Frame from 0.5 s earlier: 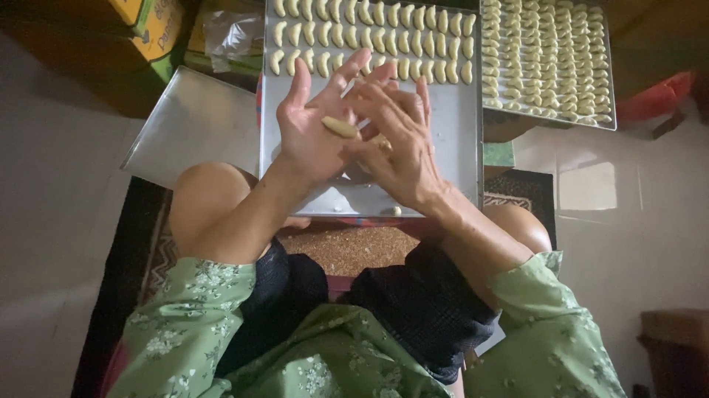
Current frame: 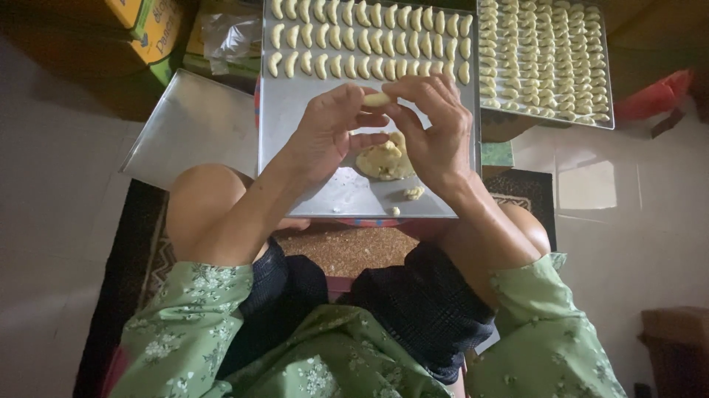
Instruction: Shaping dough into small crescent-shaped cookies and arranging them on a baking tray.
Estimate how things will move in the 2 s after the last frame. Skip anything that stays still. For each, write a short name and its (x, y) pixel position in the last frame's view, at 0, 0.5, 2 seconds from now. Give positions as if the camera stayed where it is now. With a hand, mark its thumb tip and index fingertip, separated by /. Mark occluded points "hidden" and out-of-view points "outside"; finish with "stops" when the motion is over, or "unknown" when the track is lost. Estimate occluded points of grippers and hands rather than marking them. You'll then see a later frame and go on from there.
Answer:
small crescent dough piece: (376, 99) (378, 101) (270, 100)
left hand: (354, 90)/(382, 99) (366, 99)/(379, 102) (381, 142)/(388, 118)
right hand: (385, 99)/(386, 90) (388, 104)/(387, 89) (267, 94)/(269, 91)

